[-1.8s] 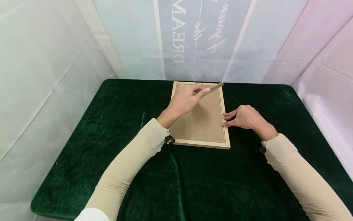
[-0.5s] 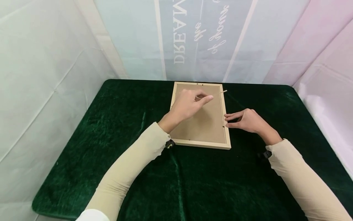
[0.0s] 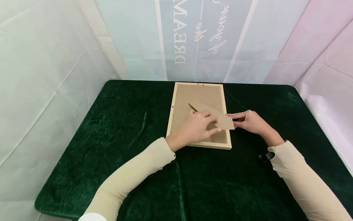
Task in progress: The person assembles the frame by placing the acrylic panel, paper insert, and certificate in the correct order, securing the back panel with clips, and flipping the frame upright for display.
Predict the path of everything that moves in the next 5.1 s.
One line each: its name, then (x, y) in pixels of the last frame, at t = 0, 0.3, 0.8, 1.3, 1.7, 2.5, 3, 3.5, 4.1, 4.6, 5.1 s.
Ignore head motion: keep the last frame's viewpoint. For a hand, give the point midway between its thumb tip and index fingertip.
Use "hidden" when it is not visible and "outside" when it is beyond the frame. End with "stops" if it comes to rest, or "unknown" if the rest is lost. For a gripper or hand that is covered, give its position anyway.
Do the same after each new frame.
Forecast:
left hand: (222, 127) (221, 138) (217, 139) (185, 120) (196, 127) (205, 130) (204, 129) (201, 127) unknown
right hand: (233, 120) (231, 119) (228, 124) (227, 126) (225, 114) (226, 103) stops

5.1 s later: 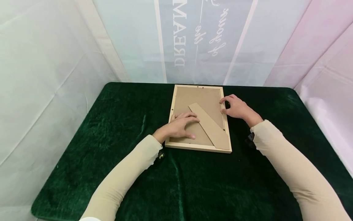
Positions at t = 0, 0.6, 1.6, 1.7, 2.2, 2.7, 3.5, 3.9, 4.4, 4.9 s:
right hand: (225, 106) (215, 96) (208, 91) (208, 91) (208, 92) (208, 92) (208, 92) (209, 97) (219, 116) (219, 123)

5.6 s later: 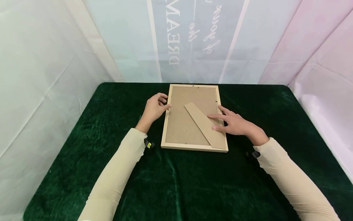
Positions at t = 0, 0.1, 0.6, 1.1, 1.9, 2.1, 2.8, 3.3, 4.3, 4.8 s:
left hand: (172, 101) (170, 100) (172, 100) (173, 100) (173, 99) (174, 99) (173, 99) (174, 99) (174, 114) (170, 122)

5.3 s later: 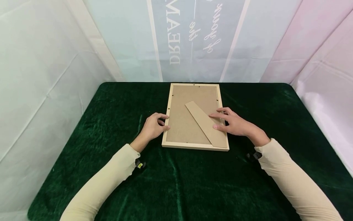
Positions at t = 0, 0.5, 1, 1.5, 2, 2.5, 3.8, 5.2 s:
right hand: (216, 121) (216, 121) (216, 121) (215, 121) (216, 121) (215, 121) (189, 137) (189, 137)

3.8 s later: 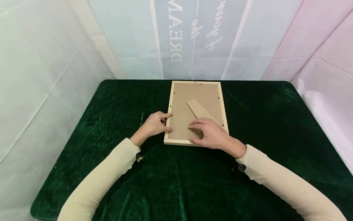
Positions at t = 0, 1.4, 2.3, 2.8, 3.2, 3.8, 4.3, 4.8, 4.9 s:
wooden picture frame with back stand: (197, 113) (197, 113) (197, 113) (197, 113) (197, 113) (197, 113) (198, 108) (198, 98) (197, 96)
left hand: (175, 121) (175, 121) (176, 122) (175, 121) (172, 121) (174, 120) (173, 106) (175, 100) (175, 95)
right hand: (191, 135) (192, 135) (192, 135) (193, 130) (198, 116) (201, 111) (205, 105) (211, 97) (210, 96)

